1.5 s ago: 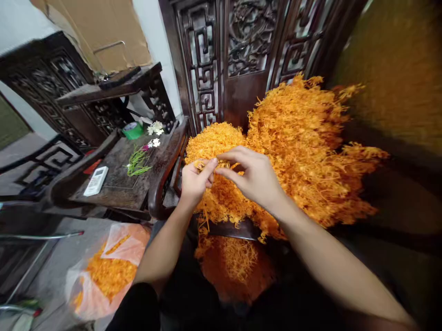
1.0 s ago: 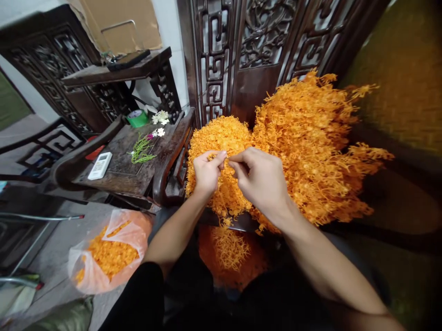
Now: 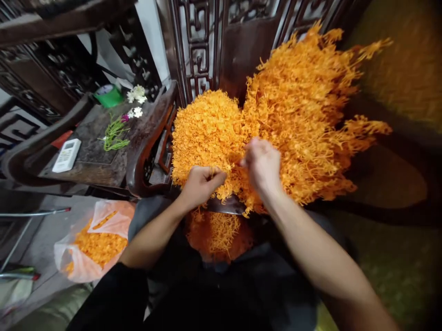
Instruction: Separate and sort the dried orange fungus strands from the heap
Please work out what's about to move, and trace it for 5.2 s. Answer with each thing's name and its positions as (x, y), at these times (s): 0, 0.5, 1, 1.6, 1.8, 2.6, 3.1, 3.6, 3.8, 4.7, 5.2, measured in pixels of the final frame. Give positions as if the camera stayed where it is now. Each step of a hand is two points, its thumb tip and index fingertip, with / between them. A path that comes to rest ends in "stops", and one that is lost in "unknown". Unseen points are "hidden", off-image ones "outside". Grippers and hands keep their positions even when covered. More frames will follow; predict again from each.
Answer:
branched orange fungus sprig: (222, 184) (222, 178) (217, 194) (216, 192) (219, 180) hidden hidden (250, 201) (244, 181) (219, 178) (221, 192)
left hand: (229, 174)/(211, 190) (231, 179)/(210, 191) (234, 187)/(214, 197) (226, 166)/(225, 174) (218, 156)/(221, 156) (210, 279)/(209, 270) (239, 269)/(237, 245) (246, 202)/(233, 196) (252, 165)/(232, 159) (222, 172)/(216, 155) (223, 167)/(222, 167)
right hand: (256, 135)/(250, 152) (232, 156)/(232, 166) (262, 139)/(256, 155) (265, 144)/(262, 146) (236, 163)/(227, 164) (220, 176)/(222, 180) (219, 179)/(223, 182) (261, 163)/(235, 180) (253, 164)/(240, 173) (229, 167)/(223, 167) (224, 175)/(223, 179)

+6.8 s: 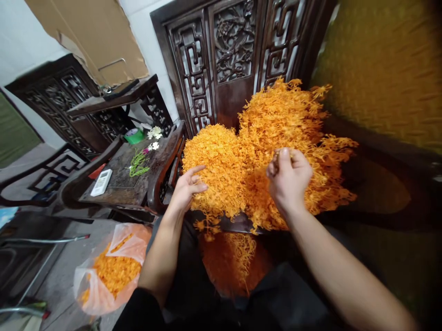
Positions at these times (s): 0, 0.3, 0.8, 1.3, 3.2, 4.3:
branched orange fungus sprig: (206, 202) (221, 192) (210, 195) (217, 197) (190, 172) (218, 189)
left hand: (214, 186)/(209, 166) (219, 184)/(212, 179) (207, 184)/(198, 183) (213, 181)/(204, 182) (193, 164)/(192, 171) (220, 186)/(221, 181)
right hand: (273, 155)/(260, 160) (231, 174)/(222, 179) (254, 160)/(251, 164) (224, 186)/(226, 192) (231, 143)/(228, 142) (217, 189)/(217, 188)

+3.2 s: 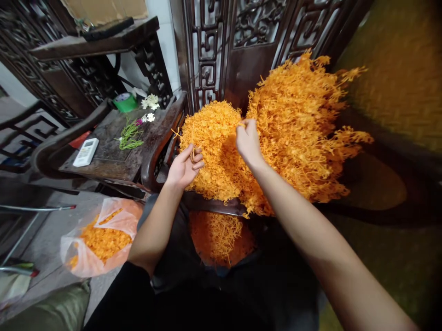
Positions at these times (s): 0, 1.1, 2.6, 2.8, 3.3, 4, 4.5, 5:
branched orange fungus sprig: (191, 150) (219, 172) (190, 161) (199, 163) (217, 178) (227, 189) (226, 182) (215, 178)
left hand: (196, 141)/(193, 149) (222, 168)/(222, 164) (192, 141)/(191, 151) (199, 144)/(201, 150) (218, 157)/(218, 158) (230, 182)/(228, 166) (234, 182)/(224, 166) (224, 174)/(224, 156)
right hand: (238, 123)/(234, 122) (219, 172)/(218, 170) (220, 202)/(222, 206) (230, 176)/(242, 178) (213, 182)/(218, 159) (232, 174)/(224, 174) (227, 174)/(227, 178) (286, 142)/(276, 141)

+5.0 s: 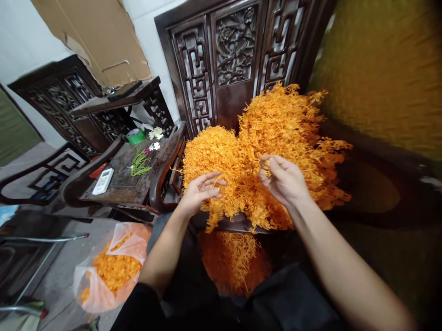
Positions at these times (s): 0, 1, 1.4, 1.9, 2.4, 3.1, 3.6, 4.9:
branched orange fungus sprig: (214, 195) (216, 195) (196, 186) (207, 194) (221, 197) (207, 195) (200, 193) (208, 189)
left hand: (221, 191)/(221, 175) (212, 179)/(215, 179) (198, 174)/(183, 181) (203, 174)/(191, 180) (224, 184)/(208, 190) (208, 177)/(195, 183) (203, 177)/(187, 182) (205, 175)/(193, 183)
right hand: (268, 160)/(262, 158) (223, 189)/(225, 190) (251, 171)/(258, 171) (234, 188)/(236, 190) (239, 165)/(234, 180) (243, 158)/(229, 173) (255, 155)/(250, 158) (228, 156)/(225, 172)

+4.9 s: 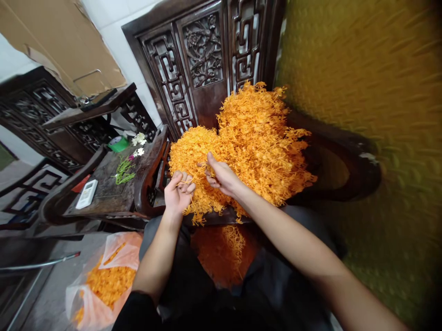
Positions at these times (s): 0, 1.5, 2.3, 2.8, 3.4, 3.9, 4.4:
branched orange fungus sprig: (189, 188) (166, 170) (186, 189) (190, 188) (197, 187) (200, 178) (173, 188)
left hand: (185, 175)/(176, 185) (164, 165)/(164, 164) (171, 162)/(177, 166) unknown
right hand: (203, 155)/(204, 170) (188, 173)/(190, 176) (186, 190)/(193, 198) (221, 191)/(219, 205) (195, 173)/(205, 184) (193, 156)/(208, 171) unknown

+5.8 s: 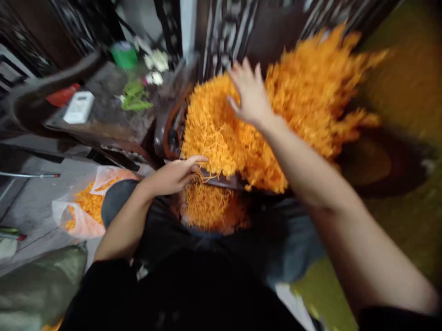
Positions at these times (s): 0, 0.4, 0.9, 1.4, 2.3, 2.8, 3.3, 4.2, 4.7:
branched orange fungus sprig: (207, 161) (224, 218) hidden hidden hidden hidden hidden hidden hidden
tangled orange fungus clump: hidden hidden hidden hidden (427, 117) (427, 117) (421, 118) (420, 123) (422, 119)
left hand: (193, 177)/(209, 161) (218, 215)/(223, 220) unknown
right hand: (228, 100)/(226, 85) (309, 136)/(300, 137) (375, 132)/(360, 124) (329, 125)/(330, 121) (319, 144)/(341, 127) (331, 123)/(344, 119) (372, 127)/(385, 115) (408, 118)/(390, 132) (429, 126)/(412, 139)

